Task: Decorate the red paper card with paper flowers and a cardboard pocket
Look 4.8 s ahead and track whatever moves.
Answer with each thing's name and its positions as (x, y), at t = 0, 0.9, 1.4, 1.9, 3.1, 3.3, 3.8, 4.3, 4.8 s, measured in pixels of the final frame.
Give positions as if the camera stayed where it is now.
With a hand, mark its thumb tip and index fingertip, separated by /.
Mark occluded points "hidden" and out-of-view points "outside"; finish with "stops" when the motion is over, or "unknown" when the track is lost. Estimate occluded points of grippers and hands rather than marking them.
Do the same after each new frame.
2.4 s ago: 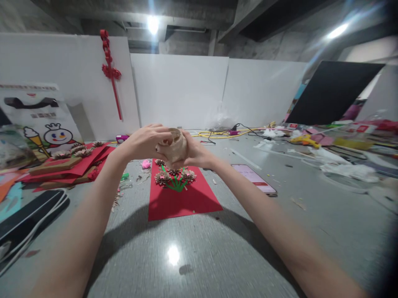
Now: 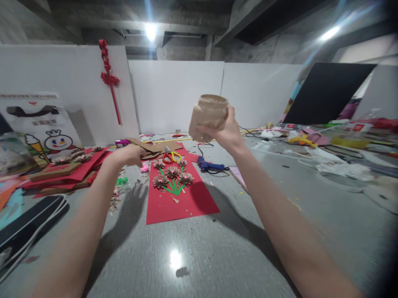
left hand: (143, 164)/(148, 161) (116, 178)/(117, 179) (146, 184)/(156, 182) (127, 177)/(133, 177) (187, 196)/(186, 199) (187, 198)/(186, 200) (186, 194)/(186, 199) (137, 157)/(140, 156) (135, 160)/(133, 153)
right hand: (199, 127)/(219, 98) (202, 125)/(222, 99) (199, 128)/(219, 102) (200, 128)/(221, 101) (198, 129)/(216, 100) (197, 128)/(215, 102) (196, 129)/(214, 103) (197, 128)/(215, 102) (195, 131)/(212, 104)

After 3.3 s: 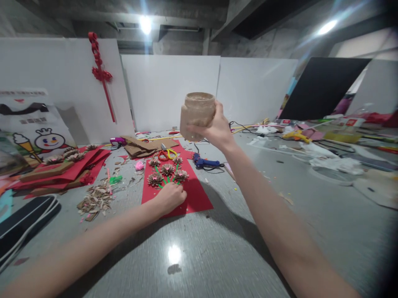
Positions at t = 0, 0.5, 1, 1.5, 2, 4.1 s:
beige wrapped jar: (197, 117) (196, 118) (197, 116) (193, 120) (171, 136) hidden
left hand: (180, 195)/(180, 197) (180, 192)/(180, 197) (129, 155)/(133, 155) (128, 158)/(126, 152) (165, 153)/(169, 133) unknown
right hand: (188, 125)/(206, 98) (187, 126)/(205, 99) (188, 125)/(206, 98) (186, 128)/(203, 100) (169, 147)/(177, 121) (196, 168)/(192, 170)

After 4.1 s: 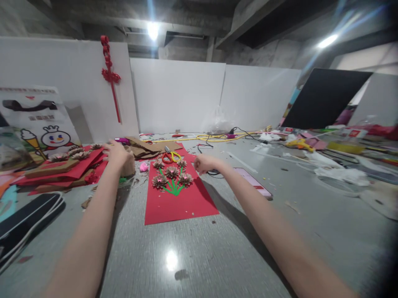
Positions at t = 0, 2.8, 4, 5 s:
red and yellow scissors: (171, 156) (185, 136) (176, 153) (176, 154)
right hand: (202, 172)/(197, 173) (181, 130)/(182, 145) (168, 152)/(170, 162) (168, 154)/(173, 164)

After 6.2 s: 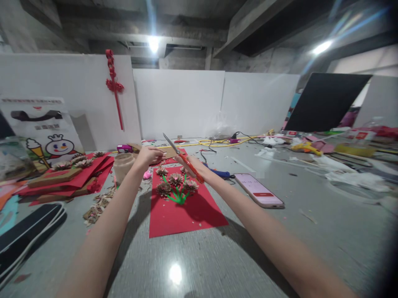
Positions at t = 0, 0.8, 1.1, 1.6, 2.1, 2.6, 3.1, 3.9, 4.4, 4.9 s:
left hand: (163, 155)/(164, 153) (173, 162)/(175, 162) (177, 163)/(176, 165) (174, 164)/(176, 166) (174, 167)/(176, 167) (176, 167)/(176, 167) (172, 167)/(175, 168) (171, 166)/(175, 168) (176, 165)/(175, 166) (175, 167)/(174, 169)
right hand: (173, 157)/(182, 167) (179, 165)/(181, 165) (180, 166)/(181, 166) (179, 166)/(180, 163) (178, 167)/(182, 160) stops

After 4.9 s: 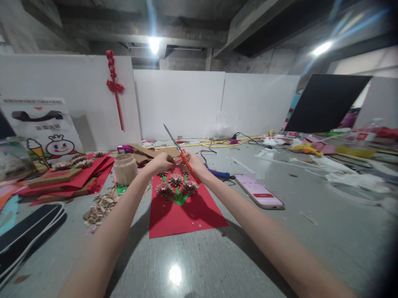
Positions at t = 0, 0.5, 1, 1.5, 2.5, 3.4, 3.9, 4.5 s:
red and yellow scissors: (182, 152) (182, 153) (181, 154) (187, 152) hidden (172, 161) stops
left hand: (176, 167)/(174, 170) (174, 169)/(175, 173) (174, 166)/(177, 167) (156, 165)/(159, 165) (146, 169)/(150, 171) (153, 167)/(157, 168) (167, 187)/(169, 189) (175, 194)/(175, 196)
right hand: (177, 168)/(182, 160) (178, 167)/(183, 160) (177, 167)/(181, 161) (180, 157)/(187, 162) unknown

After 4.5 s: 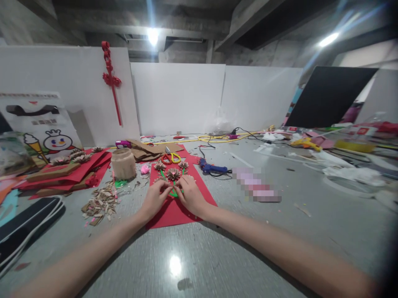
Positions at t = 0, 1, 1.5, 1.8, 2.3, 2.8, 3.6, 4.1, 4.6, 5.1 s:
blue hot glue gun: (211, 168) (211, 168) (211, 168) (207, 167) (205, 158) (202, 158) (202, 174) (201, 175) (200, 176) (199, 178)
left hand: (172, 187)/(172, 190) (171, 189)/(173, 192) (173, 195)/(174, 198) (175, 197)/(173, 202) (175, 197)/(175, 202) (168, 189)/(172, 190) (167, 186)/(167, 191) (168, 186)/(168, 192) (168, 187)/(168, 196) (168, 187)/(167, 196)
right hand: (175, 186)/(175, 189) (175, 188)/(173, 190) (187, 171)/(184, 169) (212, 168)/(213, 166) (212, 164)/(214, 158) (207, 168)/(205, 164) (196, 180)/(202, 175) (194, 185)/(201, 179) (197, 187)/(198, 180) (199, 187)/(197, 180)

